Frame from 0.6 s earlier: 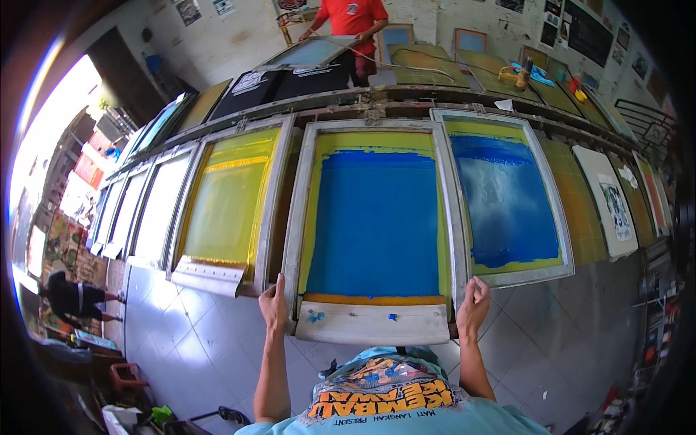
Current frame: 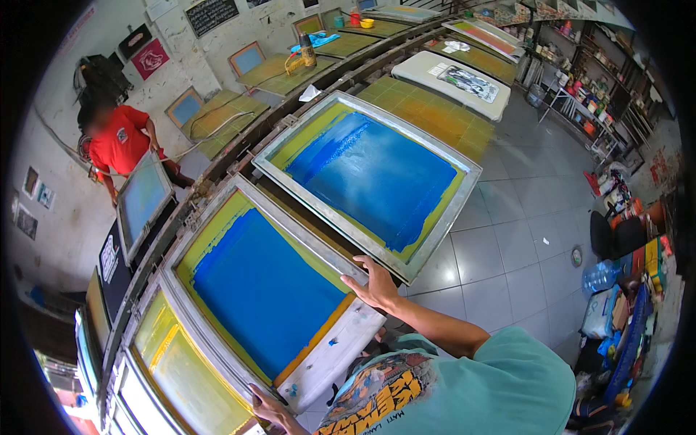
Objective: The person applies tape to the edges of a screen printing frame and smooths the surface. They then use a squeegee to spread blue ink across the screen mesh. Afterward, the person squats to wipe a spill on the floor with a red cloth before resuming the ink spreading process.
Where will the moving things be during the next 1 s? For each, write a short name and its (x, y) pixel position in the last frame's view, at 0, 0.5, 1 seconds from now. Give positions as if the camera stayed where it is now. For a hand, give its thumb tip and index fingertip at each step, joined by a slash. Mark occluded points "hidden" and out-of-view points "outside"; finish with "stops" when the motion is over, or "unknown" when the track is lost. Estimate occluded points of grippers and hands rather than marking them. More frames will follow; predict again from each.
left hand: (249, 384)/(266, 398) (254, 374)/(252, 382) (290, 343)/(294, 309)
right hand: (342, 279)/(358, 258) (342, 281)/(359, 253) (421, 304)/(393, 286)

